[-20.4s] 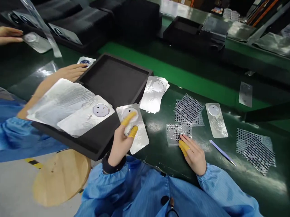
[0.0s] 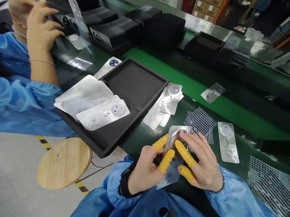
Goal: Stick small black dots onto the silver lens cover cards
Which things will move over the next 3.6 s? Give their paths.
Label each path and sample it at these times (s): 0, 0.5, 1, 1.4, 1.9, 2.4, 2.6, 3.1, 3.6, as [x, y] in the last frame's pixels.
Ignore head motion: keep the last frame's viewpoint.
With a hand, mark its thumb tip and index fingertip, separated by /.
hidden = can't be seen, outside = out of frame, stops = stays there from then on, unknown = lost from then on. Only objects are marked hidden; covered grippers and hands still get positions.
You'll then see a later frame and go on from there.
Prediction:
silver lens cover card: [174, 157] [175, 159] [174, 158] [178, 157] [175, 155] [174, 156] [176, 154] [175, 151] [172, 152]
left hand: [175, 155]/[176, 159] [182, 157]/[179, 159] [172, 156]/[173, 164] [184, 148]/[182, 140] [182, 141]/[178, 137] [179, 141]/[178, 136] [180, 142]/[179, 137] [180, 136]/[177, 134] [178, 134]/[175, 131]
right hand: [182, 169]/[175, 148] [182, 167]/[175, 145] [177, 168]/[173, 143] [190, 151]/[177, 136] [193, 154]/[182, 135] [197, 148]/[180, 137] [195, 151]/[183, 140] [186, 156]/[173, 150] [178, 139]/[186, 122]

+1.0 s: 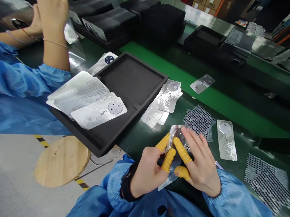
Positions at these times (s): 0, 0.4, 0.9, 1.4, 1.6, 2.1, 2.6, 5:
silver lens cover card: [172, 157] [176, 157] [173, 155] [172, 155] [174, 154] [173, 151] [170, 151] [133, 115]
left hand: [170, 155]/[171, 163] [183, 147]/[180, 139] [180, 140]/[176, 135] [177, 140]/[176, 135] [178, 141]/[177, 135] [178, 135]/[175, 132] [176, 133]/[173, 129] unknown
right hand: [175, 168]/[171, 142] [188, 151]/[175, 135] [191, 154]/[180, 134] [196, 147]/[178, 136] [193, 150]/[181, 139] [184, 156]/[170, 150] [176, 138]/[184, 120] [203, 162]/[202, 156]

